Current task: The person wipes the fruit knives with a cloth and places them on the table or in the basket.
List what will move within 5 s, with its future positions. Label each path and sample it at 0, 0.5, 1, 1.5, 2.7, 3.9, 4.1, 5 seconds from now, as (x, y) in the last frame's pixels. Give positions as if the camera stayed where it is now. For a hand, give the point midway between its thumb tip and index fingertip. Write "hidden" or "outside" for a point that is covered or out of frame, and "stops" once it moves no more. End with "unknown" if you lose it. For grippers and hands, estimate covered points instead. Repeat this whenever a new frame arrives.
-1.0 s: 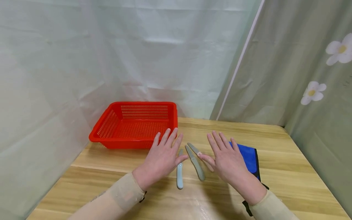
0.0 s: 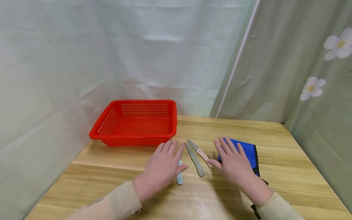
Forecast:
light blue fruit knife: (180, 164) (180, 164) (180, 164) (180, 164) (181, 162) (180, 153) (181, 152) (182, 145)
blue cloth with black edge: (247, 156) (247, 156) (237, 157) (237, 157) (238, 159) (230, 161) (226, 159) (216, 153)
left hand: (179, 156) (174, 167) (175, 170) (176, 171) (170, 168) (169, 158) (169, 157) (171, 151)
right hand: (206, 151) (214, 149) (217, 144) (218, 144) (222, 148) (215, 145) (213, 145) (204, 140)

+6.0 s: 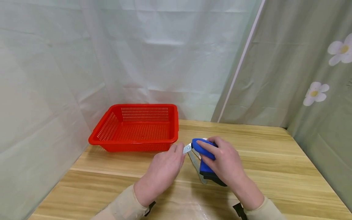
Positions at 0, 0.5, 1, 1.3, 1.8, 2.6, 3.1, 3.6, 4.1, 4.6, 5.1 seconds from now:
blue cloth with black edge: (208, 162) (205, 162) (209, 161) (213, 158) (219, 156) (205, 161) (206, 161) (211, 158) (217, 156) stops
right hand: (193, 151) (190, 153) (193, 150) (198, 146) (206, 142) (189, 152) (190, 151) (197, 146) (204, 143) (208, 140) (207, 139)

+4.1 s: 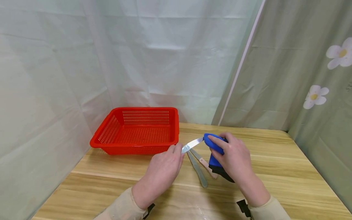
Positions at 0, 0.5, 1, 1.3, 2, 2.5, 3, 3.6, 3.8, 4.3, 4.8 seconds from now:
blue cloth with black edge: (218, 158) (221, 158) (219, 156) (218, 156) (218, 156) (217, 157) (211, 160) (209, 162) (209, 162) (211, 161) (215, 158)
right hand: (204, 145) (208, 143) (207, 141) (206, 142) (206, 142) (204, 143) (195, 151) (191, 155) (191, 155) (194, 152) (199, 148)

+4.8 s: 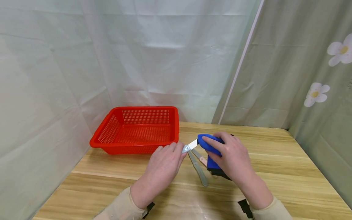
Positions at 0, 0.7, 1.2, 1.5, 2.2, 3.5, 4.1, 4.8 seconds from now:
light blue fruit knife: (185, 149) (186, 148) (186, 148) (185, 149) (185, 148) (183, 149) (177, 143) (171, 130)
blue cloth with black edge: (215, 157) (221, 154) (209, 158) (206, 162) (212, 158) (223, 157) (225, 157) (225, 153)
left hand: (178, 154) (177, 154) (178, 153) (178, 153) (178, 153) (175, 153) (169, 148) (161, 137)
right hand: (199, 147) (207, 141) (194, 149) (189, 155) (197, 148) (209, 143) stops

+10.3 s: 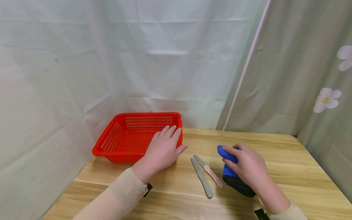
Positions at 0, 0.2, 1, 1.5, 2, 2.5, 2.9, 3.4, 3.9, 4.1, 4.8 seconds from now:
gray-green fruit knife: (201, 176) (201, 176) (201, 176) (201, 177) (198, 176) (196, 173) (196, 175) (192, 172) (192, 170) (191, 164) (188, 157)
blue cloth with black edge: (233, 170) (233, 173) (238, 184) (238, 183) (237, 183) (235, 181) (235, 180) (235, 181) (235, 179) (234, 178) (230, 174)
left hand: (177, 139) (185, 148) (202, 182) (205, 192) (199, 193) (195, 180) (192, 182) (181, 181) (181, 173) (181, 169) (178, 163)
right hand: (217, 156) (217, 157) (219, 168) (218, 167) (218, 167) (216, 165) (216, 165) (216, 165) (216, 164) (216, 162) (212, 158)

